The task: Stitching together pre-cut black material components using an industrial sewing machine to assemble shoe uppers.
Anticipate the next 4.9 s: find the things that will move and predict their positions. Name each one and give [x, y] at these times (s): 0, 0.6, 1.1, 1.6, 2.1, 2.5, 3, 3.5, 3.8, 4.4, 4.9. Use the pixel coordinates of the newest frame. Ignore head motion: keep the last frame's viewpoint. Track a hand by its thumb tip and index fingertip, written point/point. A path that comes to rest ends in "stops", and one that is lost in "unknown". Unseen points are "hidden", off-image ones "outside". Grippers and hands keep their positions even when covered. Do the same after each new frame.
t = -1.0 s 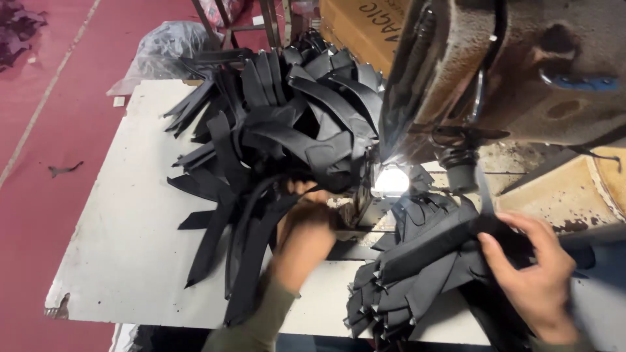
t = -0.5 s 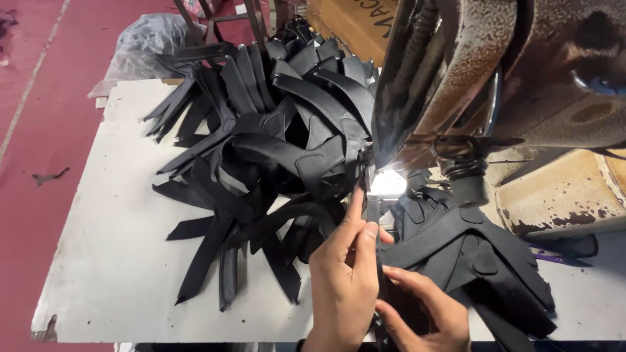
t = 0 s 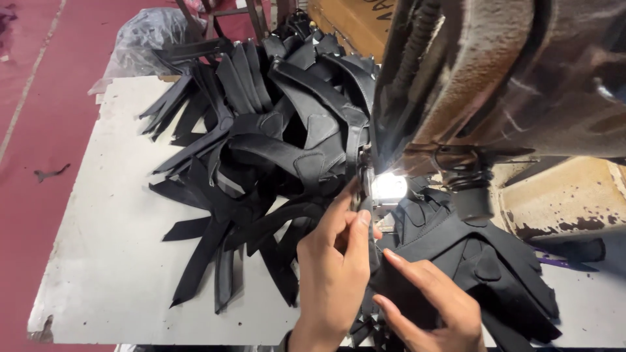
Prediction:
black Y-shaped shoe upper piece: [379, 266] [377, 223] [379, 200] [371, 207] [370, 191] [342, 179] [340, 174] [350, 152] [337, 171] [313, 168] [313, 168]
black Y-shaped shoe upper piece: [465, 230] [465, 230] [465, 230] [465, 230] [465, 230] [465, 230] [465, 230] [465, 230] [442, 248] [401, 282] [384, 274]
left hand: [363, 222]/[359, 185] [353, 207]/[362, 187] [348, 203]/[359, 186] [348, 196]/[350, 178] [347, 206]/[360, 192] [367, 226]/[357, 199] [354, 241]/[357, 231] [373, 258]/[361, 220] [381, 257]/[362, 207] [391, 252]/[390, 217] [359, 228]/[360, 205]
right hand: [378, 305]/[387, 257] [377, 257]/[390, 209] [390, 226]/[393, 185] [387, 249]/[383, 212] [400, 224]/[393, 187] [407, 212]/[398, 186] [401, 252]/[377, 211] [408, 262]/[378, 210] [423, 255]/[408, 199] [407, 328]/[414, 283] [379, 316]/[388, 265]

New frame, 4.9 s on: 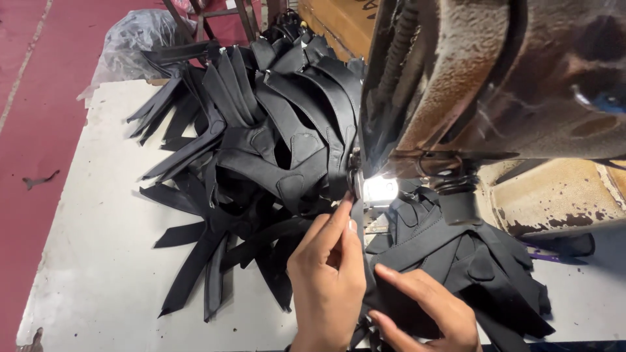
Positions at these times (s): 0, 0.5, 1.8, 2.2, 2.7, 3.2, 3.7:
black Y-shaped shoe upper piece: [377, 279] [366, 229] [359, 211] [366, 212] [352, 186] [340, 188] [337, 147]
left hand: [352, 231]/[353, 208] [349, 228]/[344, 203] [348, 209]/[344, 198] [338, 202]/[351, 185] [348, 211]/[353, 198] [360, 225]/[353, 199] [388, 282]/[375, 238]
right hand: [375, 319]/[382, 267] [378, 279]/[386, 226] [371, 258]/[373, 216] [381, 251]/[382, 207] [402, 212]/[394, 189] [399, 249]/[374, 209] [404, 253]/[369, 203]

